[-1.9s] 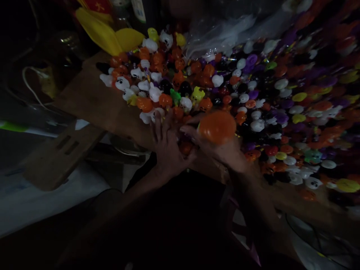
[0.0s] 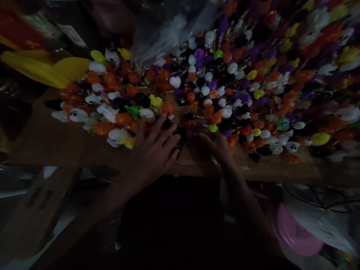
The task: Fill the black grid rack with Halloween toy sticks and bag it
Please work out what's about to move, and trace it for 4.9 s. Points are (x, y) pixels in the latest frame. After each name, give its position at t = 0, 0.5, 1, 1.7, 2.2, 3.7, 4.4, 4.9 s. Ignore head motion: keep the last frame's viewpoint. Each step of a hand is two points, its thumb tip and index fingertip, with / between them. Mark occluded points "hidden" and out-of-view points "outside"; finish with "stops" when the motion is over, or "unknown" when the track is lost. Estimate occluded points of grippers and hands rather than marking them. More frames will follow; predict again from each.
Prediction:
orange pumpkin stick with green collar: (220, 137) (194, 132) (187, 123) (180, 123) (168, 129) (171, 128) stops
black-headed toy stick: hidden hidden hidden hidden (188, 118) (200, 116) (193, 115) (179, 112)
purple-headed toy stick: (175, 113) (185, 120) (193, 126) (193, 126) (193, 126) hidden hidden hidden
left hand: (175, 150)/(181, 136) (162, 149)/(169, 141) (166, 143)/(170, 131) (165, 144)/(171, 128) (155, 140)/(167, 111) (172, 130)/(178, 122) (172, 128)/(180, 119) (170, 129)/(176, 113)
right hand: (201, 132)/(204, 137) (182, 146)/(181, 151) (183, 142)/(180, 142) (171, 134)/(171, 138) (170, 138)/(167, 137) (191, 130)/(187, 132) (181, 123)/(180, 130) (177, 125)/(177, 131)

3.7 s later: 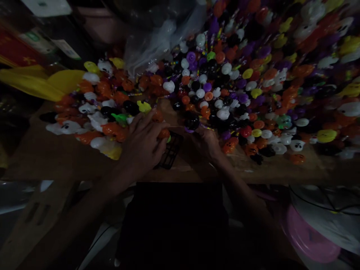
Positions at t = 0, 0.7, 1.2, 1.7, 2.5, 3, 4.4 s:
black-headed toy stick: (192, 121) (186, 121) (172, 119) (181, 117) (177, 121) (173, 123) hidden
left hand: (165, 136)/(172, 128) (165, 135)/(173, 125) (164, 135)/(169, 119) (175, 132)/(177, 107) (174, 132)/(174, 105) (173, 132)/(177, 108) (176, 144)/(178, 116)
right hand: (187, 134)/(183, 137) (177, 128)/(177, 135) (172, 130)/(173, 136) (172, 132)/(170, 133) (172, 130)/(172, 136) (172, 133)/(170, 136) (193, 145)/(191, 142)

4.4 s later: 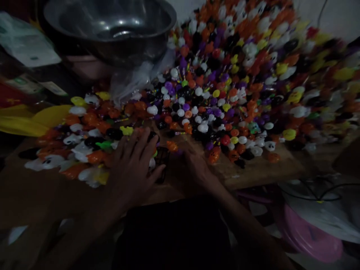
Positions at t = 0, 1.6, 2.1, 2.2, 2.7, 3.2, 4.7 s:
orange pumpkin stick with white collar: hidden (104, 200) (71, 212) (98, 186) (148, 185) (156, 181) (137, 206)
white ghost toy stick: hidden hidden (157, 78) (163, 71) (168, 146) (178, 155) (158, 182)
left hand: (161, 161)/(160, 136) (114, 199)/(134, 178) (118, 160)/(110, 146) (123, 163)/(114, 142) (171, 177)/(168, 176) (179, 181)/(179, 184) (153, 217)/(155, 198)
right hand: (181, 159)/(179, 156) (165, 105)/(162, 107) (150, 86)/(157, 87) (158, 70)/(164, 85) (173, 173)/(166, 150) (177, 178)/(176, 183) (160, 183)/(166, 187)

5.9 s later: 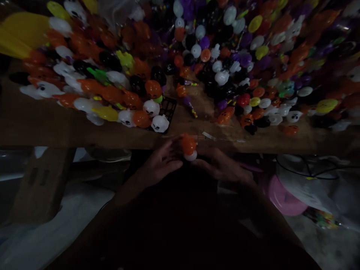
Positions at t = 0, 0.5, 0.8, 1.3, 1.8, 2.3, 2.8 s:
orange pumpkin stick with white collar: (189, 146) (191, 142) (193, 133) (174, 105) (171, 109) hidden hidden
left hand: (185, 160)/(188, 135) (199, 140)/(195, 135) (206, 140)/(199, 116) (164, 129)/(167, 111) (164, 129)/(166, 113) (180, 114)/(186, 102) (170, 104)/(173, 81)
right hand: (189, 160)/(181, 158) (197, 154)/(194, 160) (197, 142)/(193, 143) (173, 115)/(171, 117) (171, 120)/(172, 124) (173, 125)/(171, 124) unknown

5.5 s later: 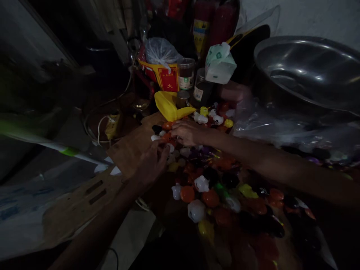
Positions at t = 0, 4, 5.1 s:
right hand: (180, 138)/(176, 140) (249, 254)/(243, 252) (244, 253)/(237, 252)

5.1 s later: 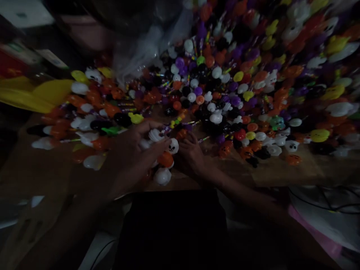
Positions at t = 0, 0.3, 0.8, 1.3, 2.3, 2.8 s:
white skull toy stick: (155, 137) (160, 139) (166, 137) (189, 121) (174, 134) (187, 128)
left hand: (169, 137)/(163, 132) (172, 141)/(168, 132) (180, 140)/(183, 122) (180, 151)/(184, 145) (168, 153)/(170, 146) (169, 152)/(172, 146)
right hand: (172, 153)/(173, 156) (193, 138)/(186, 127) (184, 138)/(178, 130) (187, 139)/(182, 140) (173, 142)/(171, 143) (180, 139)/(179, 143)

